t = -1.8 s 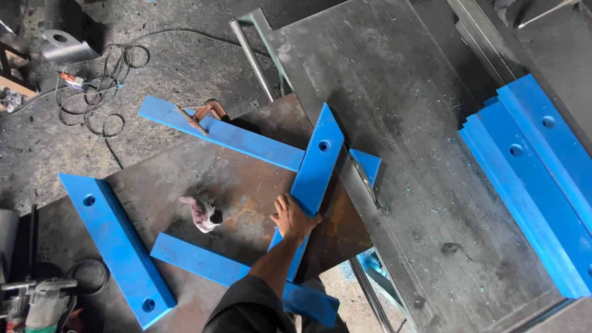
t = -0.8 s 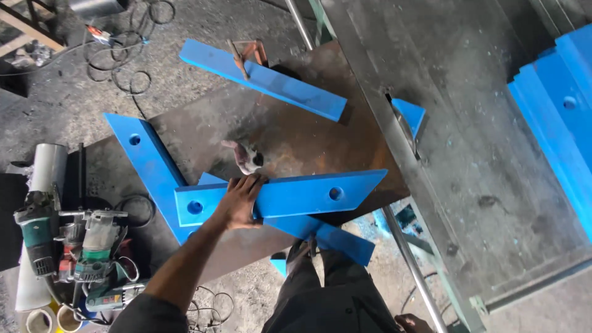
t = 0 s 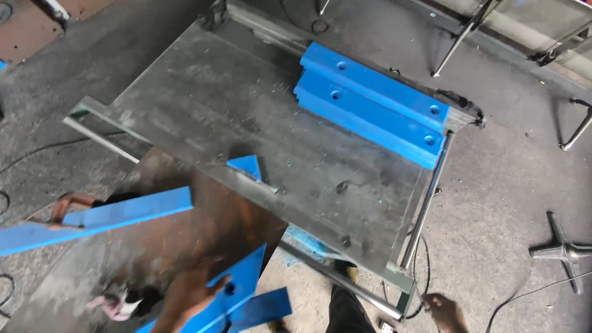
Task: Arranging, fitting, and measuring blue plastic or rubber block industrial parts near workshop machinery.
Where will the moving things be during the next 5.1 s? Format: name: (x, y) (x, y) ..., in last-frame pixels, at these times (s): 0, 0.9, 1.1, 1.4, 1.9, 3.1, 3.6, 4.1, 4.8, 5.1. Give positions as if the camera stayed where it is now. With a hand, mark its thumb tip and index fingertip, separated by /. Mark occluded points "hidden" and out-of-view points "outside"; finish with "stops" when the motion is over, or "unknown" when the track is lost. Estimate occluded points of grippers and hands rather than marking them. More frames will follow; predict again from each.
blue plastic block with mitred end: (199, 310) hidden hidden hidden (179, 325) stops
long white measuring rule: hidden (384, 66) (364, 66) (355, 44) (468, 74) (233, 261) (233, 248) (229, 256) (240, 252) (247, 256)
left hand: (230, 279)/(223, 255) (415, 188)/(408, 176) (407, 190)/(406, 183) (407, 192)/(404, 187) (439, 189)/(429, 183) outside outside outside outside outside
right hand: (425, 294)/(423, 295) (426, 76)/(428, 76) (417, 85)/(417, 85) (433, 66)/(433, 71) (462, 153)/(455, 154) (296, 209)/(296, 212) (280, 219)/(282, 222) (284, 219)/(285, 223) (285, 223)/(288, 226) (286, 229)/(290, 233)

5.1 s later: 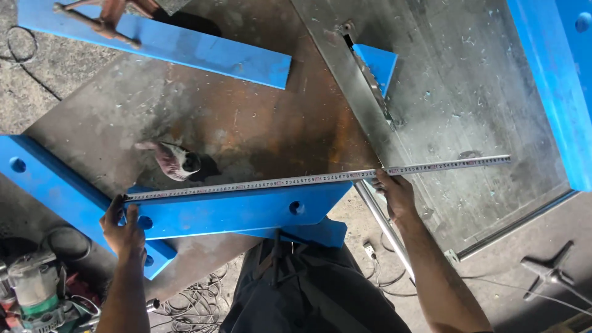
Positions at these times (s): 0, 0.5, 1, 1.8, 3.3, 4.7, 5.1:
long white measuring rule: (324, 179) (326, 180) (326, 180) (325, 181) outside outside outside
right hand: (379, 172)/(377, 175) (380, 176)/(376, 178) (380, 177)/(376, 178) (381, 176)/(378, 179) outside outside outside

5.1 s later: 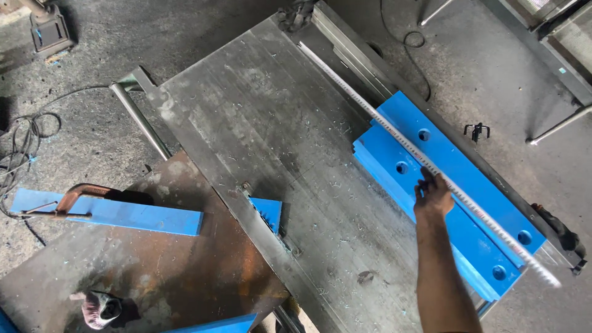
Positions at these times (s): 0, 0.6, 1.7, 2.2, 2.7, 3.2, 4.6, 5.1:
blue plastic block with mitred end: (217, 327) outside outside outside outside outside outside outside
long white measuring rule: (421, 159) (370, 179) stops
blue triangular offcut: (269, 212) (269, 212) (224, 301) outside outside hidden hidden hidden
right hand: (441, 175)/(435, 173) (380, 210)/(375, 210) (251, 286)/(254, 268) outside outside outside unknown

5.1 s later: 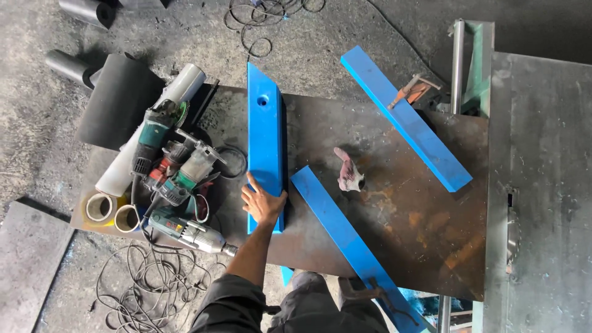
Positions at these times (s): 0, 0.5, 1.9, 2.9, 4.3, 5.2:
blue plastic block with mitred end: (265, 148) (264, 145) (231, 201) stops
blue rectangular plastic block with two holes: hidden hidden outside outside (468, 286) (457, 274)
rusty sliding saw table: (305, 176) (305, 176) (305, 176) (303, 161) (291, 217) (328, 241)
left hand: (284, 193)/(245, 171) (285, 205)/(246, 180) unknown

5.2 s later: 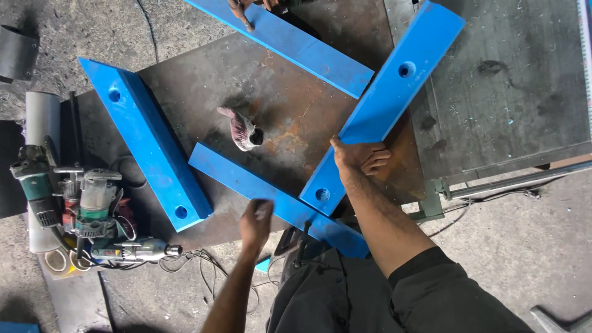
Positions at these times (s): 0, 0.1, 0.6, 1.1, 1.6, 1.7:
blue rectangular plastic block with two holes: (381, 111) (379, 112) (372, 117) (368, 126) stops
rusty sliding saw table: (227, 139) (227, 139) (224, 142) (228, 141) (237, 122) (237, 118)
left hand: (272, 204)/(268, 202) (292, 198)/(282, 189) (318, 198)/(303, 186) (317, 201)/(304, 189) (317, 200)/(306, 179) (316, 203)/(304, 181)
right hand: (334, 139)/(378, 149) (333, 139)/(380, 148) (329, 144)/(372, 150) (378, 109)/(412, 99) (380, 99)/(416, 90) (380, 98)/(417, 88)

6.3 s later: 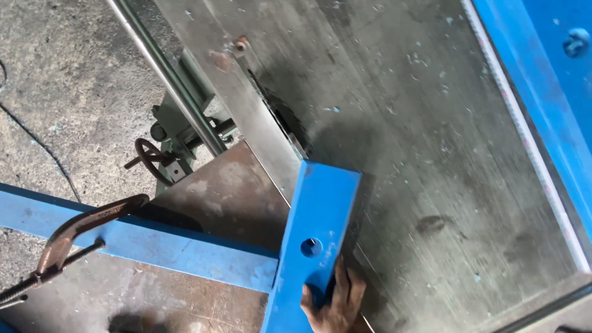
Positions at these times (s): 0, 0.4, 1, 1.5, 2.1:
blue rectangular plastic block with two holes: (305, 277) (326, 312) (302, 329) outside outside
rusty sliding saw table: (157, 277) (157, 277) outside outside outside
right hand: (302, 289)/(322, 270) (308, 290)/(343, 260) (307, 296)/(343, 267) outside outside

